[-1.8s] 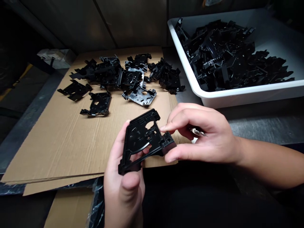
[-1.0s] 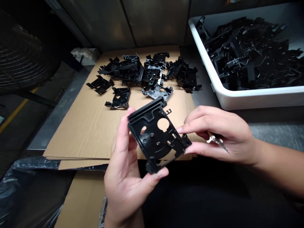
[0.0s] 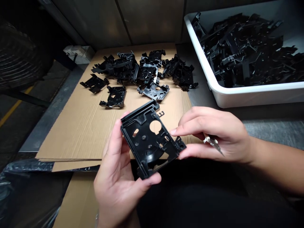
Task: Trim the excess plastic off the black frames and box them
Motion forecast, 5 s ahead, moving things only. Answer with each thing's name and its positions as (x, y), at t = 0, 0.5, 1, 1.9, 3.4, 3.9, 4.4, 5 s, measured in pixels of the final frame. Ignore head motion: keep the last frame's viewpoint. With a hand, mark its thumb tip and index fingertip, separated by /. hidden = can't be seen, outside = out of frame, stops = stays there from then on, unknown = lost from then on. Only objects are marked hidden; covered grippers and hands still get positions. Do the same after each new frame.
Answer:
black plastic frame: (151, 138) (146, 139) (145, 138) (148, 133) (120, 174) hidden hidden hidden
small metal trimming knife: (213, 143) (211, 143) (209, 143) (206, 157) hidden (188, 135) (168, 139) (163, 135)
left hand: (163, 169)/(118, 123) (162, 167)/(111, 125) (157, 164)/(107, 126) (159, 163)/(119, 122) (120, 176)/(121, 174) unknown
right hand: (180, 163)/(174, 142) (180, 163)/(173, 142) (181, 161)/(174, 141) (179, 154)/(172, 145) unknown

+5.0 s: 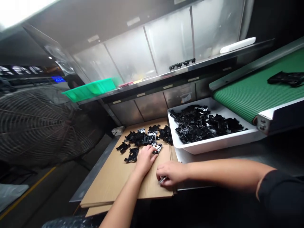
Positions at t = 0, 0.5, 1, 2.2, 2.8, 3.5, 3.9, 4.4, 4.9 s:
black plastic frame: (156, 148) (146, 166) (154, 194) (149, 213) (149, 212) stops
small metal trimming knife: (163, 180) (167, 168) (164, 177) (158, 205) (159, 205) (158, 207) (158, 208) (158, 209) (159, 211)
left hand: (159, 151)/(157, 149) (136, 162)/(142, 160) unknown
right hand: (162, 186)/(161, 182) (161, 174)/(160, 171) (154, 186)/(149, 174) (161, 209)/(167, 205) (160, 207)/(169, 204) (161, 209)/(170, 208) (161, 210)/(169, 208) (160, 211)/(167, 208) (161, 214)/(167, 208)

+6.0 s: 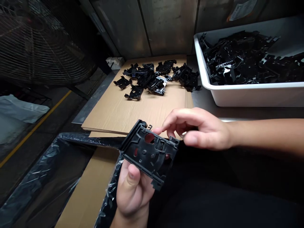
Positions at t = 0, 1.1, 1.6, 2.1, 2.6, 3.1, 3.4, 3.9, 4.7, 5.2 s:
black plastic frame: (150, 153) (152, 159) (144, 148) (153, 140) (153, 139) (152, 139) (152, 139) (152, 137) (152, 142) (150, 142)
small metal trimming knife: (184, 134) (185, 127) (190, 140) (191, 127) (190, 125) (190, 125) (189, 125) (190, 128) (189, 137) (187, 134)
left hand: (127, 160)/(141, 139) (167, 199)/(134, 131) (155, 182)/(121, 127) (134, 148)/(150, 126) (133, 146)/(154, 130) (133, 147)/(152, 130) (132, 146)/(152, 129) (143, 151)/(143, 123) (157, 171)/(119, 139) (161, 170)/(137, 149)
right hand: (181, 150)/(168, 139) (170, 147)/(156, 132) (170, 162)/(161, 143) (169, 153)/(171, 136) (167, 150)/(173, 134) (168, 152)/(174, 135) (167, 152)/(173, 136) (168, 154)/(169, 136) (170, 155)/(163, 140) (170, 149)/(162, 138)

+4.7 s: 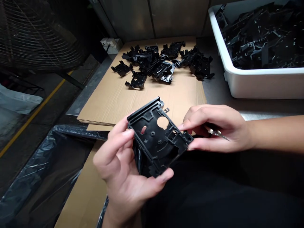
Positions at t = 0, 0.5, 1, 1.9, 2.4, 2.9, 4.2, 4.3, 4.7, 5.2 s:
black plastic frame: (158, 136) (156, 136) (153, 132) (142, 134) (141, 135) (159, 139) (115, 150) (115, 150) hidden hidden
black plastic frame: (138, 80) (138, 80) (138, 80) (138, 80) (138, 80) (138, 80) (138, 80) (138, 80) (138, 80) (145, 94)
small metal trimming knife: (217, 133) (214, 129) (213, 126) (214, 124) (212, 125) (216, 163) (185, 126) (182, 126) (179, 126) (178, 116)
left hand: (176, 176)/(125, 136) (179, 173)/(149, 148) (173, 167)/(115, 118) (169, 158)/(121, 114) (167, 157)/(121, 115) (166, 164)/(142, 124) (108, 143)/(102, 142) (89, 141)/(80, 141) (122, 92)/(115, 82) unknown
right hand: (189, 154)/(181, 136) (188, 147)/(179, 134) (187, 146)/(179, 132) (187, 149)/(182, 129) (186, 147)/(181, 130) (191, 153)/(179, 151) (177, 126)/(170, 124) (175, 126)/(170, 124) (175, 126)/(172, 125) (176, 118)/(167, 110)

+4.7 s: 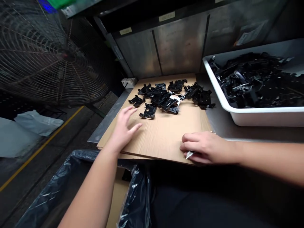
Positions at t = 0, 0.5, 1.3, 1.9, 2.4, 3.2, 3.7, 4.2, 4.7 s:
black plastic frame: (149, 112) (157, 125) (185, 173) (173, 150) (178, 161) (184, 166) (183, 165) (180, 157) (185, 170)
small metal trimming knife: (190, 154) (189, 145) (201, 141) (200, 152) (198, 163) (197, 166) (199, 161) (214, 150) (217, 143)
right hand: (187, 155)/(184, 153) (187, 147)/(178, 139) (194, 158)/(180, 144) (201, 141)/(187, 137) (205, 165)/(196, 159) (203, 169)/(207, 169) (206, 161)/(204, 161) (202, 183)/(193, 158) (202, 161)/(193, 138)

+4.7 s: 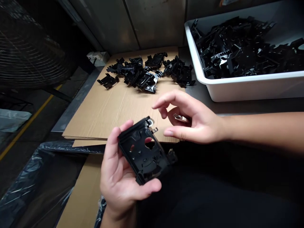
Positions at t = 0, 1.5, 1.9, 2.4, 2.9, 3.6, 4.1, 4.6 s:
black plastic frame: (145, 151) (144, 137) (144, 136) (143, 133) (134, 135) (137, 140) (134, 140) (129, 140)
small metal trimming knife: (181, 118) (187, 120) (186, 121) (185, 122) (181, 131) (185, 131) (185, 128) (185, 126)
left hand: (164, 185)/(116, 130) (122, 149)/(144, 167) (124, 148)/(146, 138) (130, 148)/(133, 121) (148, 160)/(102, 137) (148, 166)/(123, 150) (150, 164)/(121, 149) (151, 170)/(75, 142)
right hand: (164, 139)/(156, 116) (161, 146)/(165, 134) (162, 147)/(165, 135) (160, 149)/(161, 134) (163, 150)/(158, 139) (163, 153)/(154, 138) (163, 150)/(155, 133) (165, 155)/(157, 128)

